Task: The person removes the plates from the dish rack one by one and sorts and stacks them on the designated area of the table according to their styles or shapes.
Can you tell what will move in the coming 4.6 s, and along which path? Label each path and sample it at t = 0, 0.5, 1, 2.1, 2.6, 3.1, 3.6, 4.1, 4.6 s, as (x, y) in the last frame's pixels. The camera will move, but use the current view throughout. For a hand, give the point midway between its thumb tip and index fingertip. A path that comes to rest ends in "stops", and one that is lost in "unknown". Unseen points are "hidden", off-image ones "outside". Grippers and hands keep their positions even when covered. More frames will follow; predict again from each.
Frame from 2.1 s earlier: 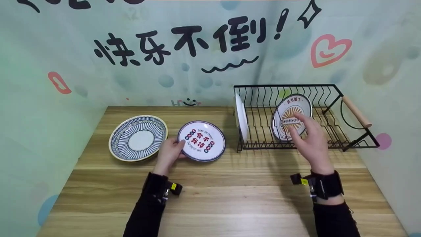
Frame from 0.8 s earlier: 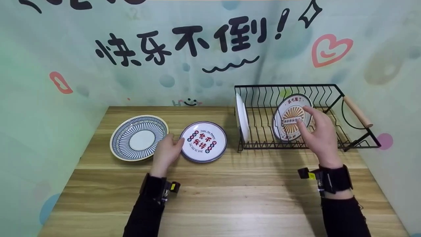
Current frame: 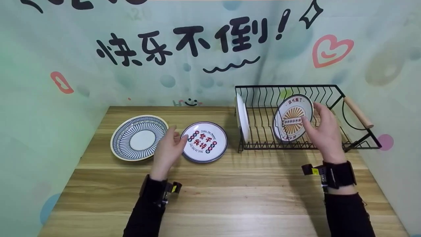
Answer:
white plate with orange sunburst: (293, 118) (293, 118) (293, 118) (293, 118) (293, 118) (293, 118) (293, 118) (296, 117) (303, 113)
left hand: (181, 126) (183, 124) (185, 124) (196, 129) (201, 132) (207, 133) (209, 133) (211, 134) (212, 135)
right hand: (307, 105) (308, 105) (310, 105) (307, 110) (306, 111) (309, 112) (310, 112) (314, 110) (323, 107)

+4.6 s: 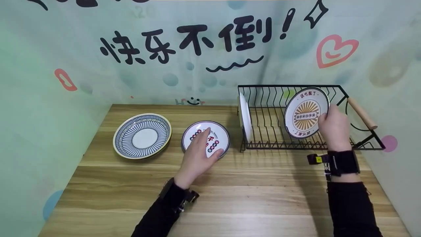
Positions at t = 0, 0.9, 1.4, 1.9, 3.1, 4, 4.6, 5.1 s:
white plate with orange sunburst: (307, 113) (310, 105) (305, 104) (300, 106) (275, 114) (254, 124) (249, 127) (246, 129)
left hand: (215, 134) (218, 133) (220, 132) (222, 129) (220, 125) stops
right hand: (327, 108) (333, 103) (328, 103) (325, 105) (301, 112) (280, 120) (275, 122) (271, 125)

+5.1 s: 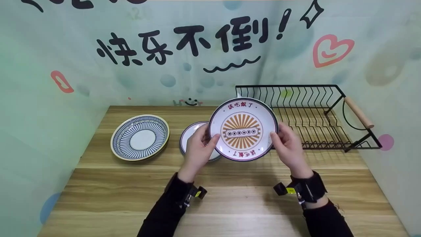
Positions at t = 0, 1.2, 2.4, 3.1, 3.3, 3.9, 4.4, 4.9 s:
white plate with orange sunburst: (243, 129) (240, 132) (230, 130) (218, 127) (217, 127) (208, 126) (206, 129) (205, 133)
left hand: (216, 125) (212, 126) (202, 123) (191, 120) (190, 120) (182, 120) (181, 122) (182, 126)

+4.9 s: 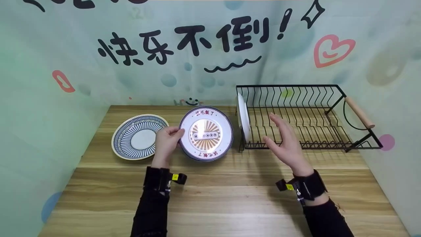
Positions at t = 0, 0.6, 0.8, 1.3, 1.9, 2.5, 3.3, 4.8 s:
right hand: (267, 122) (268, 121) (268, 120) (267, 121) (265, 119) (264, 119) (257, 114) (246, 116)

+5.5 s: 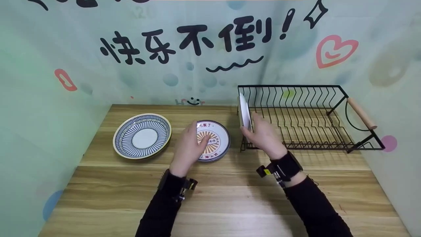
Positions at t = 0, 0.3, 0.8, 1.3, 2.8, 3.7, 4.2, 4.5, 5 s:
plate with dark green rim and red ring: (245, 115) (245, 115) (245, 115) (248, 114) (252, 115) (262, 114) (265, 114) (271, 111) (276, 108)
left hand: (201, 124) (204, 124) (209, 126) (210, 127) (211, 129) (212, 126) (209, 122) (205, 118) (200, 115)
right hand: (244, 119) (243, 118) (243, 119) (249, 114) (258, 105) (276, 103) (284, 102) (292, 100) (300, 99)

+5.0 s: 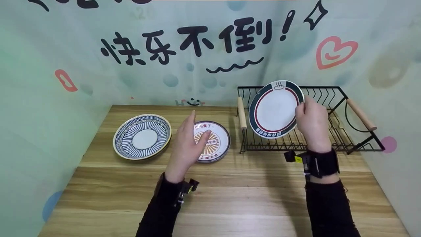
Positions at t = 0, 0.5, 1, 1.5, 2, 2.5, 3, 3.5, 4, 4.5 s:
plate with dark green rim and red ring: (276, 109) (276, 109) (270, 110) (264, 112) (258, 115) (250, 119) (244, 124) (241, 127) (239, 132) (237, 131)
left hand: (200, 116) (199, 114) (199, 114) (200, 115) (203, 116) (207, 118) (208, 119) (209, 121) (211, 127) (209, 125)
right hand: (300, 100) (302, 100) (297, 100) (292, 104) (286, 106) (277, 108) (272, 112) (269, 115) (265, 115) (264, 114)

